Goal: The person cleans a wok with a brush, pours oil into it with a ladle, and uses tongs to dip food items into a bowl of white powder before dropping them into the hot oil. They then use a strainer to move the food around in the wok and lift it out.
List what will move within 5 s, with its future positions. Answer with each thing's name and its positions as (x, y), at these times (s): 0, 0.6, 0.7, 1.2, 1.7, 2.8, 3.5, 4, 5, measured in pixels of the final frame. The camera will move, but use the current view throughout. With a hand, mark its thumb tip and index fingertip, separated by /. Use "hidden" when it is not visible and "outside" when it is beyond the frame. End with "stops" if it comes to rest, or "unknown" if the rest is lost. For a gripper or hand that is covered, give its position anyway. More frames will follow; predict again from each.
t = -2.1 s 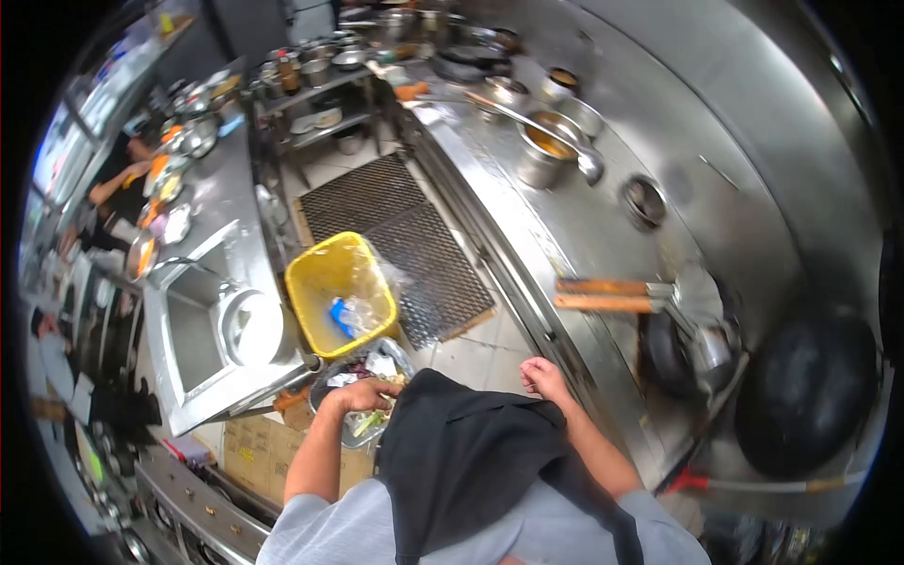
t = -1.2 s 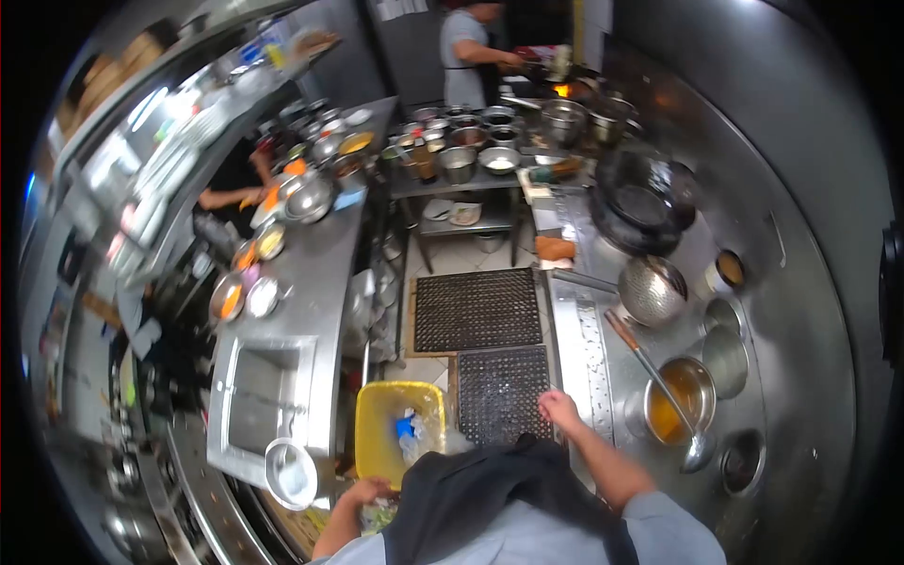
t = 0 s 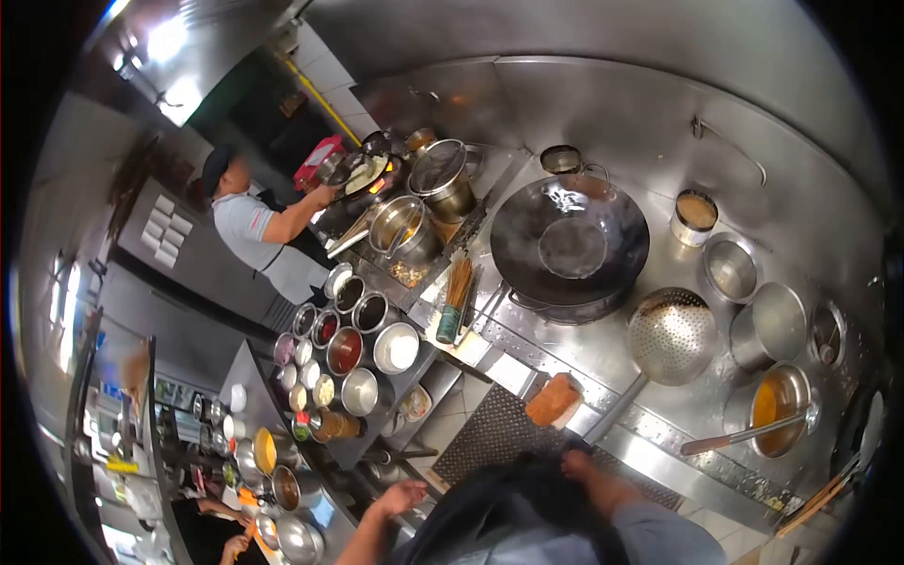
large black wok: (571, 240) (571, 240) (571, 240) (571, 240) (571, 240) (554, 255) (572, 246) (561, 247) (571, 248)
bamboo wok brush with green handle: (455, 301) (455, 301) (455, 301) (455, 301) (455, 301) (455, 301) (455, 301) (459, 298) (535, 196)
left hand: (416, 499)/(425, 485) (367, 444)/(373, 444) (364, 442)/(370, 442) (363, 449)/(371, 447) (374, 444)/(380, 438) (404, 417)/(409, 412) (429, 338)/(429, 326) (457, 328)/(443, 297) (510, 208)/(515, 193)
right hand: (563, 452)/(559, 456) (577, 407)/(568, 402) (575, 406)/(568, 402) (570, 417)/(564, 414) (518, 443)/(520, 445) (483, 322)/(494, 332) (512, 309)/(520, 322) (501, 295)/(510, 300) (501, 295)/(511, 300)

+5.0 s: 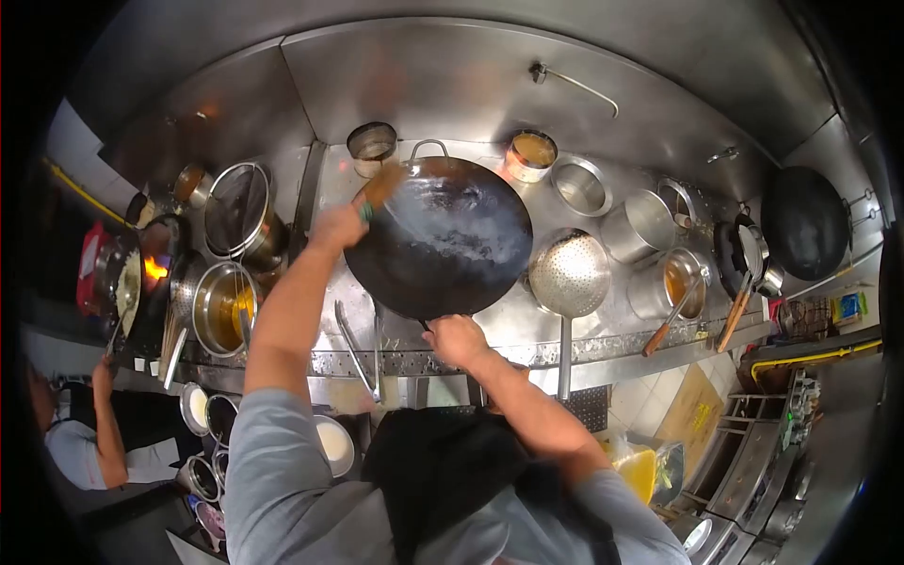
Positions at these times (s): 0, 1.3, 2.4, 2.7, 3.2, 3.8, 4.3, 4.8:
bamboo wok brush with green handle: (374, 195) (399, 173) (371, 182) (480, 241) (422, 205) (451, 224) (468, 245) (457, 268)
left hand: (368, 226)/(362, 203) (399, 212)/(382, 181) (368, 223)/(365, 188) (470, 278)/(463, 243) (429, 240)/(414, 207) (449, 257)/(438, 224) (451, 282)/(452, 245) (429, 295)/(438, 259)
right hand: (428, 334)/(437, 332) (440, 332)/(441, 327) stops

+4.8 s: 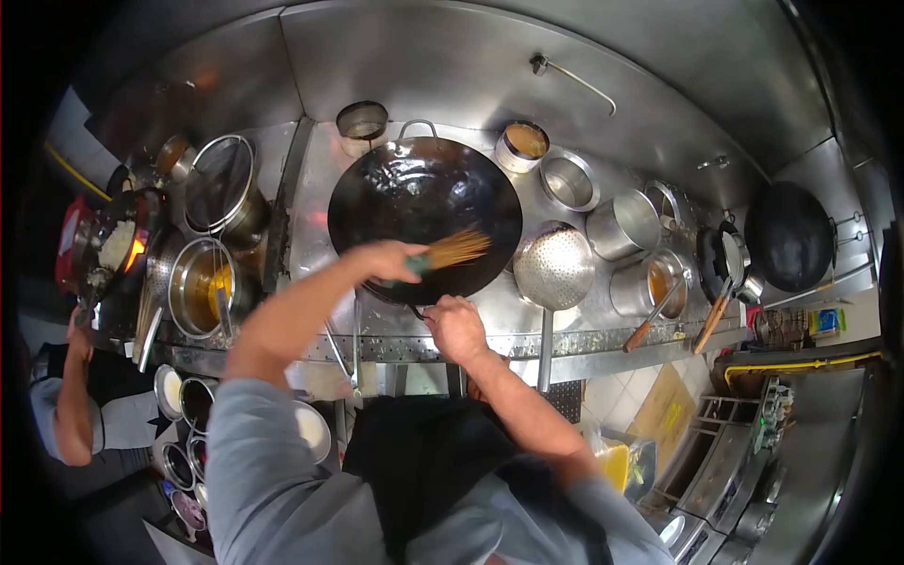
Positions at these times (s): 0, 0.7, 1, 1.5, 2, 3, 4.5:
bamboo wok brush with green handle: (445, 254) (376, 204) (421, 197) (392, 177) (341, 156) (309, 334) (309, 334)
long steel ladle with wooden handle: (657, 309) (657, 309) (657, 309) (657, 309) (657, 309) (605, 298) (174, 325)
left hand: (414, 280)/(425, 244) (360, 231)/(368, 201) (418, 234)/(406, 200) (394, 215)/(379, 181) (335, 206)/(321, 171) (436, 426)/(433, 411) (277, 419)/(263, 401)
right hand: (431, 318)/(429, 312) (432, 320)/(429, 314) (428, 319)/(427, 315) (429, 317)/(427, 311) (446, 322)/(442, 309) (559, 345)/(563, 324) (262, 292)/(257, 302)

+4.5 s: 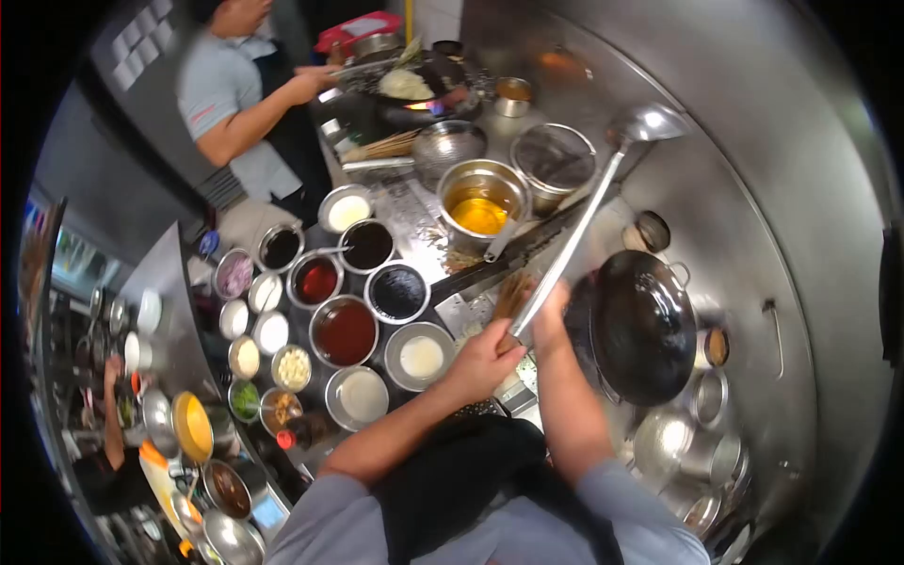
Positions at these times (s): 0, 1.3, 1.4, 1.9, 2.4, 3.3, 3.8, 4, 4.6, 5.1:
long steel ladle with wooden handle: (582, 226) (586, 205) (591, 208) (634, 251) (676, 390) (553, 197) (583, 207) (590, 211) (661, 352) (643, 384)
round wire mesh strainer: (554, 157) (679, 351) (672, 349) (645, 316) (643, 319) (637, 332) (637, 335) (636, 335) (635, 325) (642, 342)
left hand: (521, 347)/(521, 326) (557, 189)/(555, 191) (559, 189)/(557, 190) (587, 228)/(586, 231) (609, 366)/(603, 371) (530, 215)/(529, 191) (556, 186)/(554, 186) (557, 190)/(556, 191) (596, 318)/(591, 327) (576, 400)/(581, 363)
right hand: (551, 264)/(541, 264) (632, 467)/(629, 460) (633, 466)/(629, 459) (629, 445)/(624, 435) (631, 442)/(626, 432) (627, 447)/(623, 437) (624, 450)/(621, 440) (626, 451)/(622, 442) (630, 450)/(626, 441) (626, 456)/(623, 446)

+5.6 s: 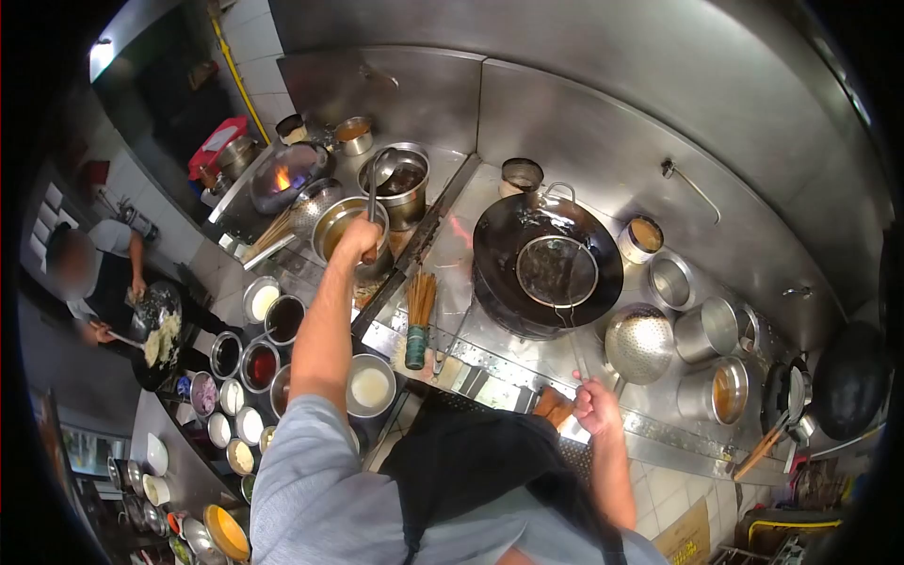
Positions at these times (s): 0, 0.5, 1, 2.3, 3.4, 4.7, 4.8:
long steel ladle with wooden handle: (373, 202) (384, 194) (392, 195) (411, 202) (397, 195) (373, 195) (375, 193)
left hand: (376, 227)/(377, 215) (369, 190)/(370, 192) (368, 197)/(370, 199) (408, 248)/(397, 220) (375, 197)/(376, 197) (371, 220)/(369, 199) (372, 215)/(376, 210)

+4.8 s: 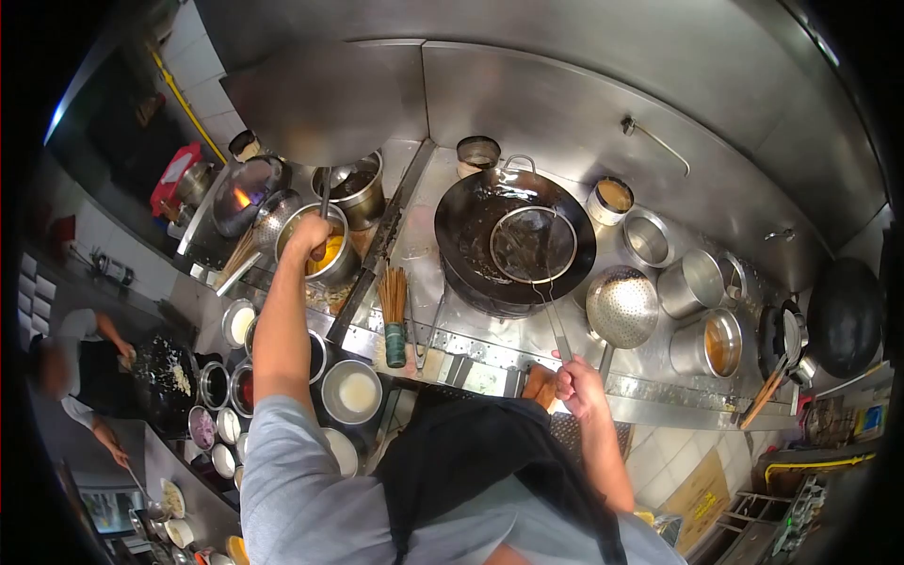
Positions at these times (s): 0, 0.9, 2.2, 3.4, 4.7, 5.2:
long steel ladle with wooden handle: (325, 199) (338, 196) (333, 197) (357, 205) (334, 198) (346, 192)
left hand: (325, 222)/(329, 216) (315, 199)/(317, 200) (337, 227)/(335, 212) (329, 218)/(333, 219) (336, 215)/(337, 220) (327, 190)/(328, 191)

